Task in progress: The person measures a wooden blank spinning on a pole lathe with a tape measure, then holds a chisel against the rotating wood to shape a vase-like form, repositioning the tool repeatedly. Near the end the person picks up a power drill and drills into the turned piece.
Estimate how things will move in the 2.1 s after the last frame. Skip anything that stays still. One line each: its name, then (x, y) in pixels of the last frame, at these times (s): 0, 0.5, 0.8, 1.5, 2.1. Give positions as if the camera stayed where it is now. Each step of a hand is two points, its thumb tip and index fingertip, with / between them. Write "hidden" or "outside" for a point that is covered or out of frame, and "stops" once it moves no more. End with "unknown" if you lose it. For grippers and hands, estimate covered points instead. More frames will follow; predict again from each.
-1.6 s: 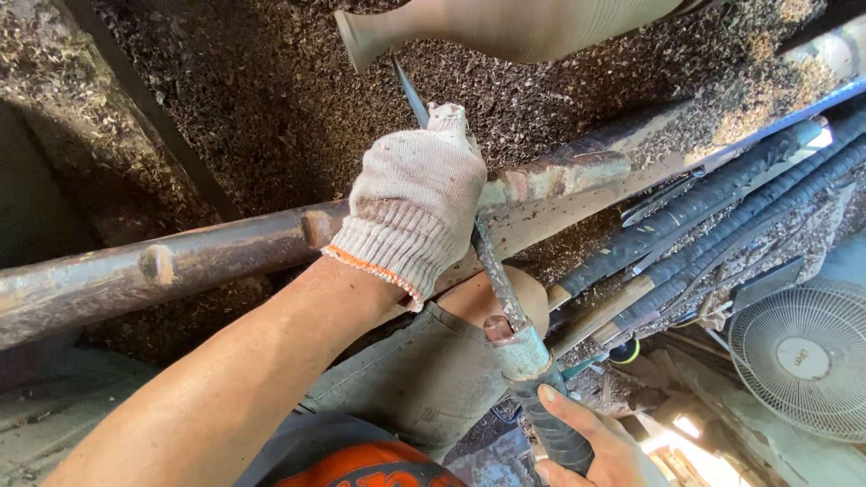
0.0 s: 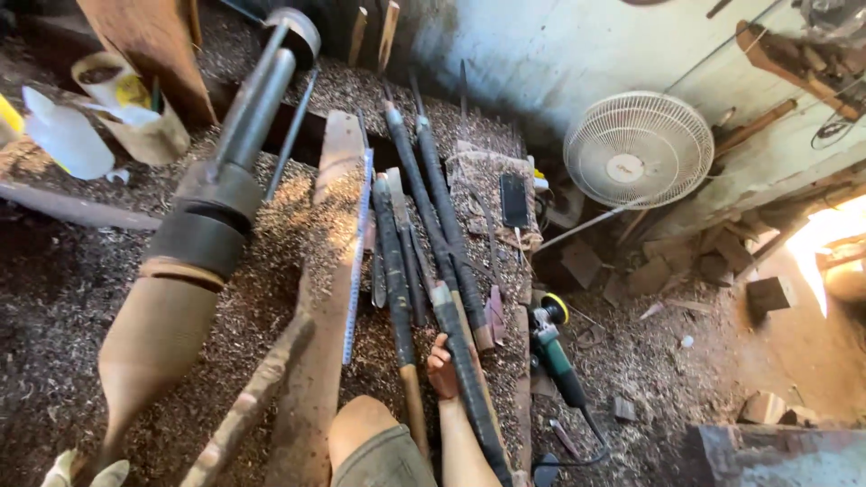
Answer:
long turning chisel with black-wrapped handle: (460, 354) (453, 305) (452, 322) stops
metal tool rest bar: (244, 413) (244, 413) (244, 413) (244, 413) outside
left hand: (69, 449)/(49, 436) (120, 432)/(69, 421) (100, 440)/(58, 429) (87, 427)/(75, 421) outside
right hand: (472, 343)/(445, 332) (430, 338)/(427, 337) (317, 103)/(317, 93) unknown

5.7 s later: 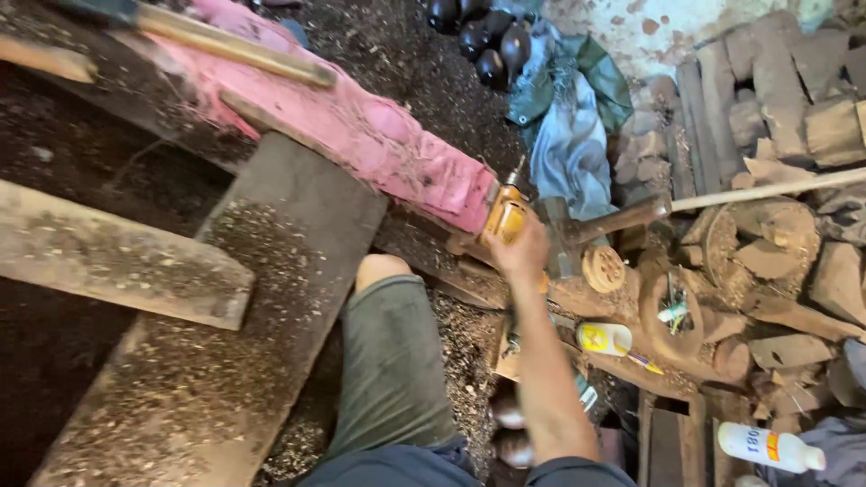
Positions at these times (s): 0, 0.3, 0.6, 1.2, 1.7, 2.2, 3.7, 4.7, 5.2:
yellow power drill: (507, 216) (546, 223) (557, 282) outside outside outside outside outside outside
right hand: (488, 234)/(520, 205) (528, 263)/(555, 243) (533, 307)/(561, 292) outside outside outside outside outside outside

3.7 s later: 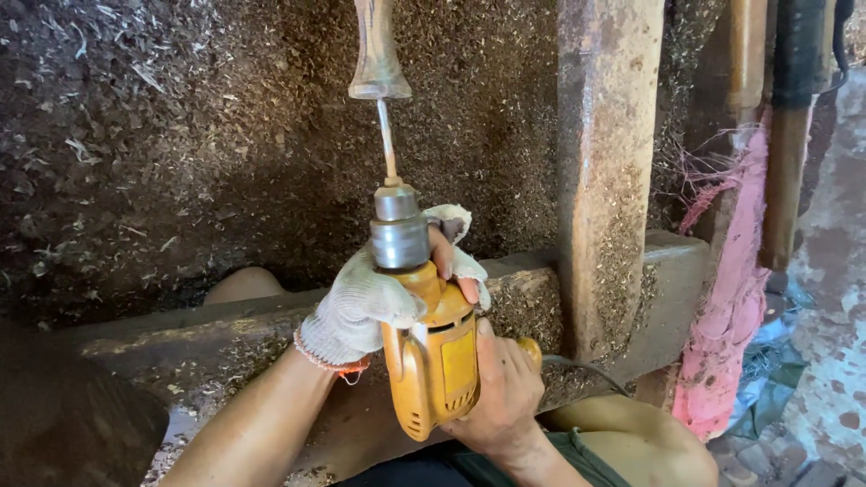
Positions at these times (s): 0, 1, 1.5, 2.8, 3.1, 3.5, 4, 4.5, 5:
left hand: (409, 311)/(443, 271) (420, 298)/(450, 270) (422, 298)/(455, 262) (428, 289)/(456, 266) (428, 286)/(457, 265) (431, 281)/(456, 260) (428, 281)/(455, 258) (422, 277)/(452, 258) (418, 280)/(448, 258)
right hand: (431, 376)/(486, 319) (421, 377)/(488, 320) (412, 379)/(485, 312) (422, 367)/(493, 315) (422, 368)/(492, 313) (418, 368)/(492, 314) (421, 363)/(493, 312) stops

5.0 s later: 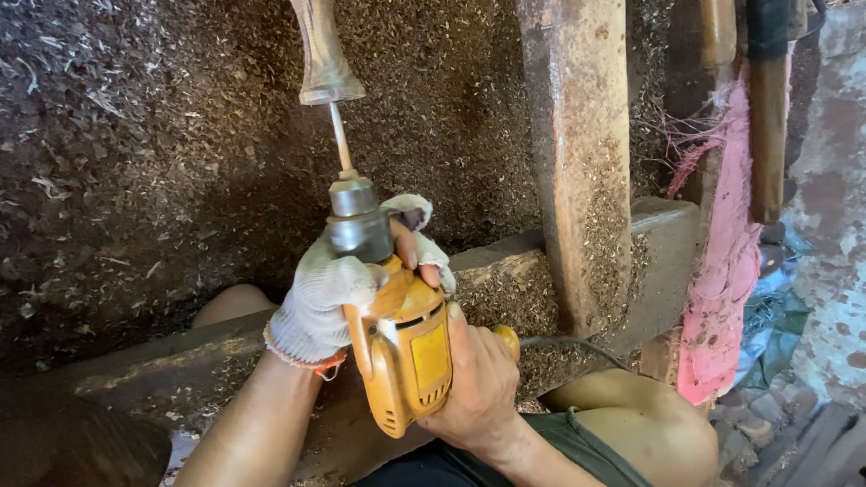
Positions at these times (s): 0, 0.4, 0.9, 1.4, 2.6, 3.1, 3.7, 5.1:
yellow power drill: (395, 333) (395, 334) (395, 332) (396, 328) (395, 325) (395, 325) (393, 319) (389, 310)
left hand: (376, 282)/(410, 258) (379, 279)/(410, 259) (381, 277)/(413, 254) (375, 272)/(410, 251) (366, 262)/(407, 248) (371, 264)/(411, 249) (369, 252)/(413, 242) (357, 222)/(405, 229)
right hand: (398, 372)/(459, 306) (396, 375)/(458, 307) (397, 369)/(459, 304) (401, 368)/(459, 303) (394, 370)/(458, 300) (397, 368)/(461, 301) (408, 364)/(463, 296) (394, 355)/(458, 291)

